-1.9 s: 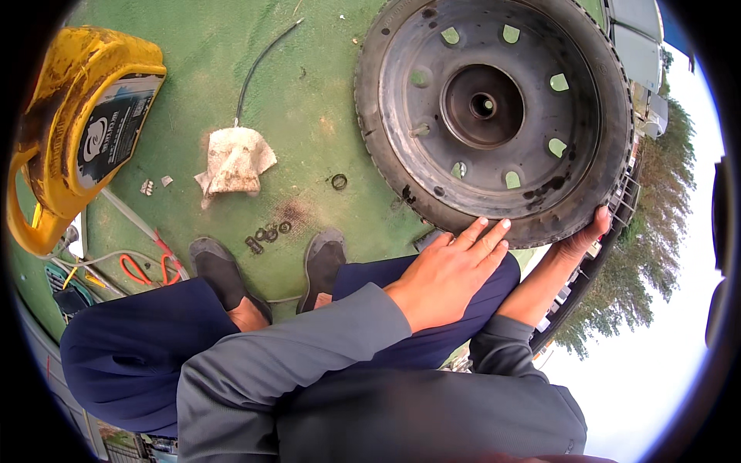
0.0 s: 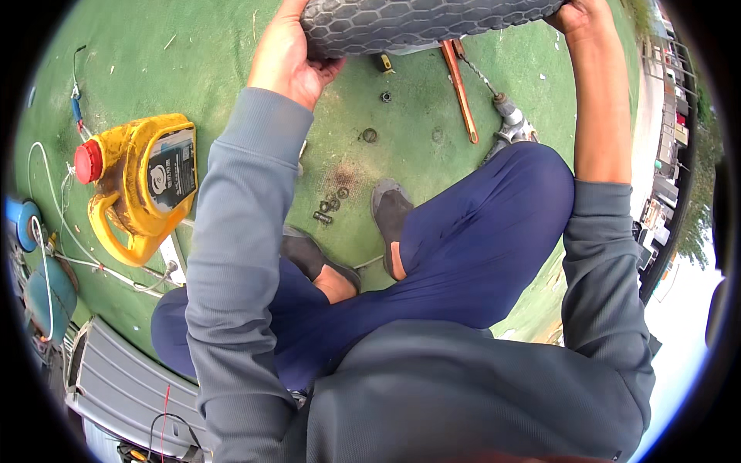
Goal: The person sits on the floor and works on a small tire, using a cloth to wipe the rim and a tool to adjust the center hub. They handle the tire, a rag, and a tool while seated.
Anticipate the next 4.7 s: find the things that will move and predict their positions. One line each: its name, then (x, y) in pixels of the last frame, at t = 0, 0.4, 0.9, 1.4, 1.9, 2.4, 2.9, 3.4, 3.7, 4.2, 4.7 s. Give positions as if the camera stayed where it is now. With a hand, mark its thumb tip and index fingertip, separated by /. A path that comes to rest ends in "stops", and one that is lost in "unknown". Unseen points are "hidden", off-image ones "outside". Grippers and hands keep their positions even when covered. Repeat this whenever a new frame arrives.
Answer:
small wheel with tire: (428, 19) (262, 45) (272, 62) (283, 79) (293, 96) (290, 74) (289, 45) stops
dirty white rag: (277, 157) (277, 157) (284, 156) (335, 231) (333, 231) (306, 183) (285, 140) (312, 125) (286, 103) (216, 45) (270, 24)
metal spacer sleeve: (323, 218) (323, 218) (323, 218) hidden hidden hidden hidden hidden (289, 123) hidden hidden
left hand: outside (214, 10)/(226, 17) (269, 165)/(260, 150) (322, 233)/(329, 218) (314, 232)/(320, 215) (293, 192)/(291, 196) (282, 154)/(303, 143) (299, 125)/(322, 115) (271, 119)/(284, 121) (209, 50)/(215, 45) (268, 21)/(263, 27)
right hand: outside outside outside outside (398, 29)/(374, 41) (375, 61)/(355, 74) (411, 70)/(418, 61) (367, 115)/(362, 112) (366, 152)/(363, 147) (359, 192)/(358, 187) (359, 194)/(358, 188)

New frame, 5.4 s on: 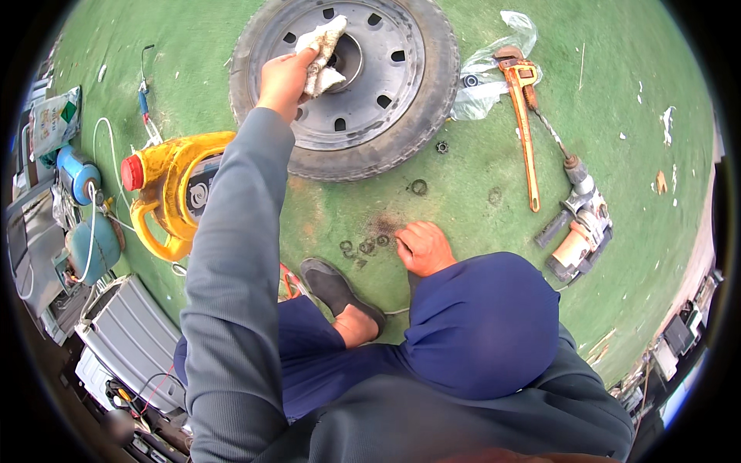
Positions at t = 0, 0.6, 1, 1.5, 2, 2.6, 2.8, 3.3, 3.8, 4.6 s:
dirty white rag: (322, 54) (320, 54) (327, 51) (260, 79) (265, 68) (283, 74) (285, 75) (289, 73) (284, 73) (278, 80)
left hand: (315, 48)/(317, 56) (311, 44)/(310, 53) (322, 59)/(312, 48) (256, 89)/(255, 85) (273, 90)/(258, 86) (289, 108)/(276, 95) (291, 110)/(278, 95) (297, 108)/(283, 94) (290, 108)/(277, 94) (282, 110)/(268, 97)
right hand: (401, 242)/(401, 237) (401, 243)/(400, 236) (401, 242)/(400, 236) (401, 242)/(401, 236) (450, 115)/(452, 105) (423, 7)/outside (424, 9)/outside (414, 10)/outside (413, 1)/outside (471, 175)/(476, 166)

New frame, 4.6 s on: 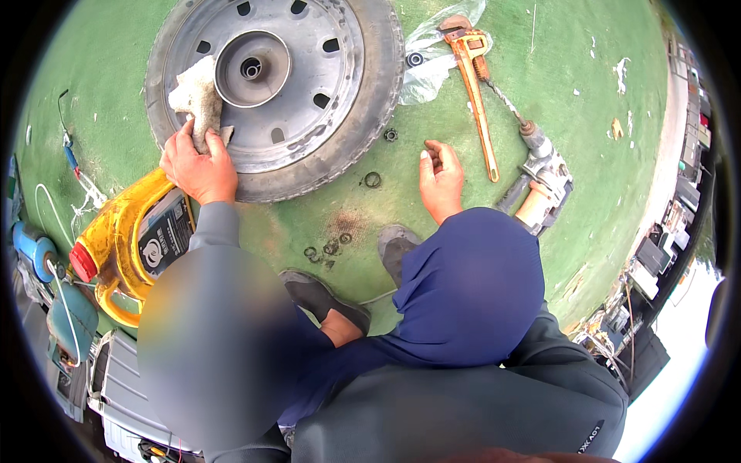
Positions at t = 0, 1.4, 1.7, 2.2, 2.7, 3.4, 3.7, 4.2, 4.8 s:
left hand: (210, 131)/(191, 120) (223, 128)/(206, 117) (225, 127)/(208, 115) (228, 124)/(210, 112) (229, 123)/(209, 112) (227, 126)/(210, 114) (227, 124)/(208, 113) (245, 109)/(219, 89) (270, 81)/(253, 64)
right hand: (424, 154)/(428, 144) (300, 37)/(305, 28) (269, 55)/(272, 46) (268, 60)/(275, 55) (269, 60)/(281, 52) (283, 42)/(297, 30) (290, 216)/(302, 196) (311, 301)/(296, 286) (354, 319)/(317, 293)

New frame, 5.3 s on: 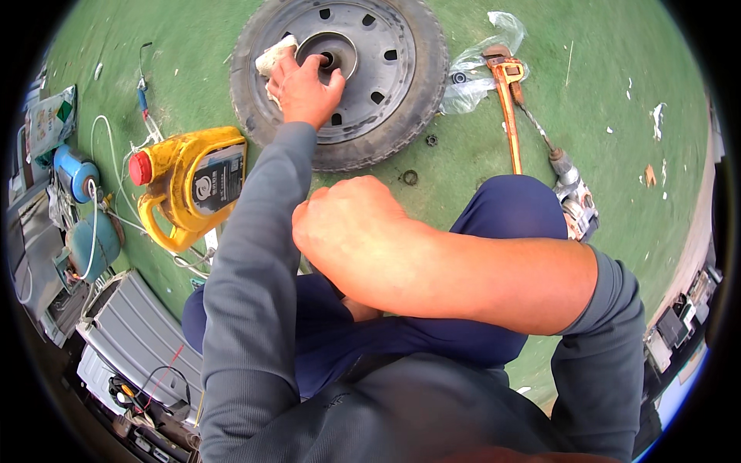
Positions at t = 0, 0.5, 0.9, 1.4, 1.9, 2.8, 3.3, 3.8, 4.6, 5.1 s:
small round bearing: (459, 78) (459, 78) (459, 78) (460, 79) (478, 67) (327, 58) (327, 56) (329, 57) hidden hidden
left hand: (337, 74)/(326, 61) (335, 77)/(325, 62) (315, 82)/(301, 63) (298, 114)/(275, 90) (302, 108)/(277, 88) (304, 110)/(283, 89) (303, 108)/(282, 88) (303, 108)/(282, 88) (296, 105)/(273, 79) (324, 126)/(322, 109)
right hand: (359, 263)/(343, 237) (359, 260)/(343, 242) (341, 240)/(337, 220) (460, 78)/(475, 69) (470, 70)/(484, 62) (342, 63)/(343, 45) (340, 62)/(341, 43) (338, 61)/(341, 48) (509, 155)/(525, 143) (511, 146)/(522, 138)

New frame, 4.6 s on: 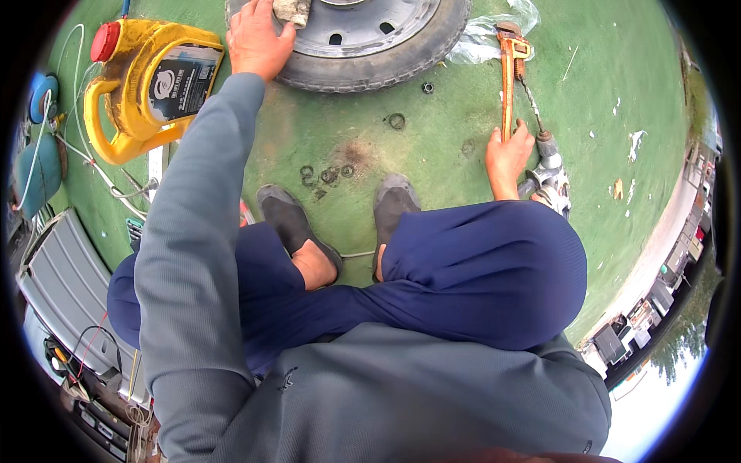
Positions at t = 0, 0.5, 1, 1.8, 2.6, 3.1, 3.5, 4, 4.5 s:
dirty white rag: (292, 12) (292, 12) (292, 12) (413, 139) (407, 136) (400, 136) (394, 145) (396, 145) (380, 139)
left hand: (288, 22)/outside (317, 44)/(321, 24) (346, 135)/(353, 122) (362, 152)/(371, 132) (401, 137)/(386, 111) (394, 133)/(389, 113) (382, 144)/(381, 114) (378, 145)/(387, 119) (364, 141)/(359, 126)
right hand: (495, 124)/(513, 117) (497, 117)/(509, 113) (492, 113)/(502, 110) (493, 110)/(506, 108) (492, 110)/(505, 108) (492, 109)/(504, 107) (491, 110)/(504, 108) (494, 109)/(504, 109) (502, 102)/(490, 113)

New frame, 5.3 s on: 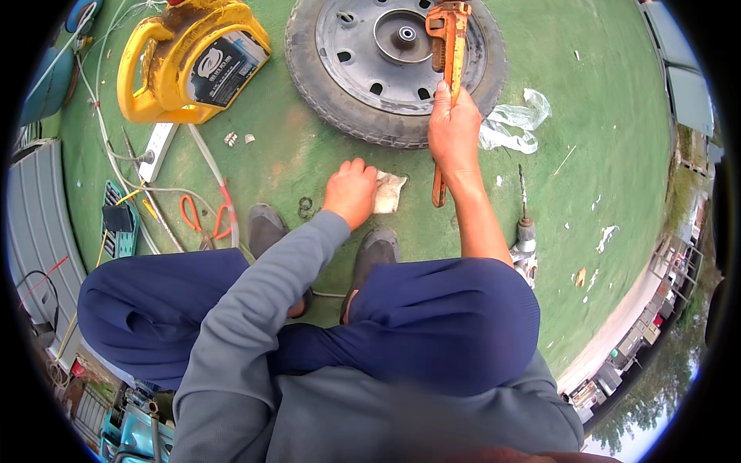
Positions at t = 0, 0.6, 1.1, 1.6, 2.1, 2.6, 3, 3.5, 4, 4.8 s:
dirty white rag: (388, 192) (392, 188) (394, 184) (395, 202) (396, 210) (390, 189) (400, 198) (403, 190) (407, 201) (394, 202)
orange pipe wrench: (449, 75) (425, 45) (453, 57) (445, 69) (432, 56) (511, 168) (482, 187) stops
left hand: (379, 188)/(369, 179) (382, 196)/(376, 180) (383, 194)/(379, 177) (390, 210)/(386, 195) (398, 202)/(403, 195) (391, 166)/(411, 174) (401, 175)/(413, 176) (402, 171)/(410, 174) (408, 178)/(416, 182) (393, 172)/(397, 175)
right hand: (438, 85)/(439, 101) (431, 78)/(444, 89) (447, 59)/(452, 82) (437, 90)/(442, 100) (436, 92)/(446, 105) (490, 192)/(495, 199) (426, 202)/(428, 193) (416, 191)/(417, 187) (419, 189)/(424, 186) (424, 189)/(429, 186)

